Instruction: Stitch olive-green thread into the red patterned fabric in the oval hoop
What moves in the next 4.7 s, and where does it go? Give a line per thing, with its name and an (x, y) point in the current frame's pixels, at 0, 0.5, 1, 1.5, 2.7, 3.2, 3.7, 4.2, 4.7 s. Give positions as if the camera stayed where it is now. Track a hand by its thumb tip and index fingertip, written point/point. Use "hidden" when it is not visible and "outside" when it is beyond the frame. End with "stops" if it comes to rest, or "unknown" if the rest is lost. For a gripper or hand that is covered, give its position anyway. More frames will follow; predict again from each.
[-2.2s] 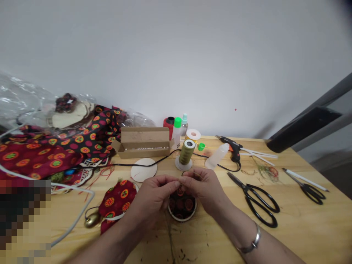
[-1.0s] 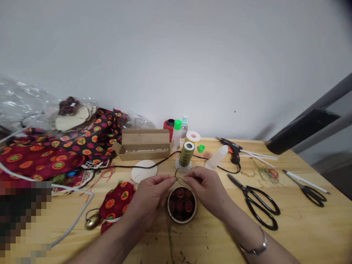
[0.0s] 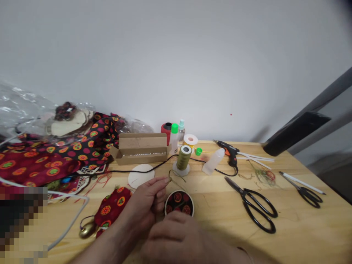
olive-green thread: (169, 180) (175, 184) (177, 188) (180, 189) (179, 187) (177, 186) (178, 187) (179, 185) (181, 188)
left hand: (171, 179)/(165, 184) (176, 185)/(177, 188) (181, 189)/(184, 191) (182, 190)/(185, 188) (181, 189)/(185, 185) (179, 186)/(182, 183) (179, 187)/(181, 192) (178, 186)/(179, 191) (183, 197)/(186, 203)
right hand: outside/(151, 258) (176, 183)/(175, 181) (176, 182)/(177, 186) (179, 182)/(180, 185) (180, 181)/(182, 186) (177, 185)/(175, 188) (180, 183)/(179, 187) (184, 179)/(182, 184) (181, 179)/(181, 185)

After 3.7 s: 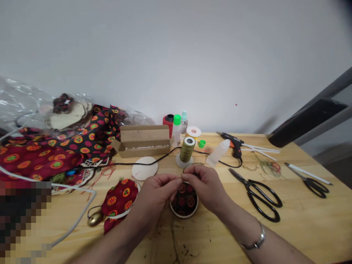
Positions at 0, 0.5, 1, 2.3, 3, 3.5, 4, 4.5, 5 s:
olive-green thread: (182, 178) (183, 176) (186, 179) (188, 170) (181, 178) (182, 178) (182, 179) (181, 177) (178, 174)
left hand: (183, 179)/(186, 184) (182, 178)/(183, 183) (187, 188)/(191, 194) (137, 162)/(140, 164) (182, 181)/(189, 169) (183, 180)/(186, 183) (184, 180)/(186, 183) (182, 179)/(184, 180) (178, 173)/(179, 177)
right hand: (184, 175)/(183, 178) (188, 170)/(186, 175) (185, 170)/(185, 176) (190, 168)/(190, 172) (183, 177)/(183, 181) (182, 176)/(184, 179) (182, 177)/(184, 179) (182, 175)/(181, 175) (186, 175)/(185, 182)

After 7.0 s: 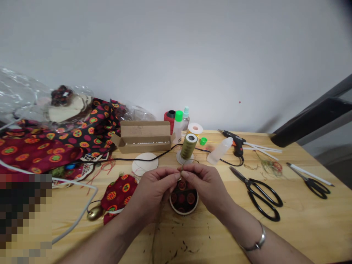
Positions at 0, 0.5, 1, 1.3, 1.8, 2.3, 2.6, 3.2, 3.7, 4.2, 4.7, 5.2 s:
olive-green thread: (180, 172) (183, 175) (184, 175) (182, 174) (182, 175) (183, 173) (184, 172) (187, 175) (188, 173) (183, 175) stops
left hand: (182, 174)/(182, 175) (183, 177)/(184, 178) (184, 178)/(186, 178) (182, 176)/(184, 178) (181, 175)/(182, 179) (180, 173)/(183, 176) (179, 175)/(182, 179) (187, 192)/(189, 201) (172, 188)/(175, 202) (174, 168)/(181, 160) (185, 175)/(191, 173) (185, 177)/(188, 180)
right hand: (182, 173)/(178, 171) (183, 172)/(184, 175) (184, 172)/(186, 177) (183, 172)/(182, 175) (183, 173)/(184, 175) (188, 168)/(189, 173) (191, 167)/(190, 172) (188, 167)/(190, 173) (193, 162)/(194, 167) (186, 174)/(187, 180) stops

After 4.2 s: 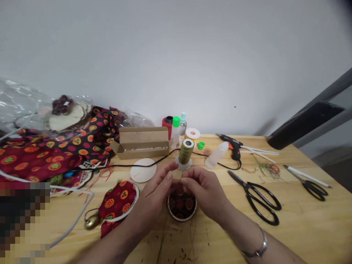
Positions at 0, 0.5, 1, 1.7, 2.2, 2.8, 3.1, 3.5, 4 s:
olive-green thread: (180, 180) (181, 179) (182, 181) (181, 179) (178, 177) (175, 180) (172, 181) (172, 180) (178, 178)
left hand: (171, 174)/(178, 165) (183, 181)/(188, 178) (182, 183)/(186, 185) (181, 181)/(182, 182) (178, 176)/(178, 181) (174, 174)/(176, 180) (174, 172)/(177, 179) (174, 175)/(171, 180) (178, 179)/(178, 182)
right hand: (184, 179)/(184, 185) (183, 178)/(184, 184) (183, 178)/(184, 183) (184, 177)/(179, 180) (185, 177)/(182, 181) (181, 198)/(178, 199) (174, 212)/(169, 200) (163, 238)/(156, 238) (182, 175)/(180, 174)

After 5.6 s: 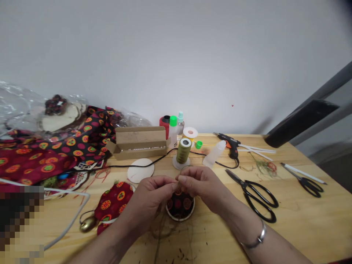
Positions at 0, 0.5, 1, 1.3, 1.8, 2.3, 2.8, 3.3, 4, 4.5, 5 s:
olive-green thread: (178, 181) (177, 182) (178, 180) (178, 179) (185, 179) (201, 211) (174, 180) (177, 176) (174, 181) stops
left hand: (180, 184)/(183, 184) (178, 183)/(178, 189) (176, 180)/(178, 190) (174, 180)/(174, 182) (184, 194)/(190, 195) (146, 226)/(134, 252) (172, 171)/(181, 167) (179, 178)/(184, 180) (177, 183)/(184, 182) (175, 182)/(178, 185) (178, 184)/(181, 185)
right hand: (178, 177)/(179, 185) (177, 180)/(180, 183) (181, 176)/(185, 181) (182, 174)/(184, 179) (184, 169)/(187, 174) (199, 191)/(206, 195) (174, 180)/(179, 187) (176, 173)/(179, 178) (173, 177)/(178, 184) (173, 177)/(179, 183) (172, 180)/(179, 185)

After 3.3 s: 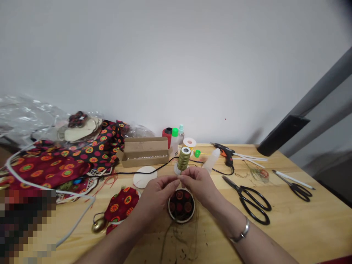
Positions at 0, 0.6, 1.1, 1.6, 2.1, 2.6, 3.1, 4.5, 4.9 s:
olive-green thread: (179, 179) (176, 184) (177, 183) (177, 184) (176, 181) (172, 184) (172, 181) (180, 183) (179, 184)
left hand: (181, 180)/(185, 183) (179, 185)/(185, 185) (178, 184)/(180, 187) (181, 186)/(183, 187) (176, 182)/(178, 186) (174, 178)/(176, 186) (173, 178)/(170, 184) (181, 186)/(184, 187) (180, 186)/(184, 188)
right hand: (178, 177)/(181, 181) (176, 180)/(180, 186) (176, 180)/(181, 185) (175, 182)/(181, 187) (182, 175)/(180, 185) (178, 204)/(178, 212) (173, 224)/(170, 226) (179, 180)/(182, 184) (180, 181)/(182, 185)

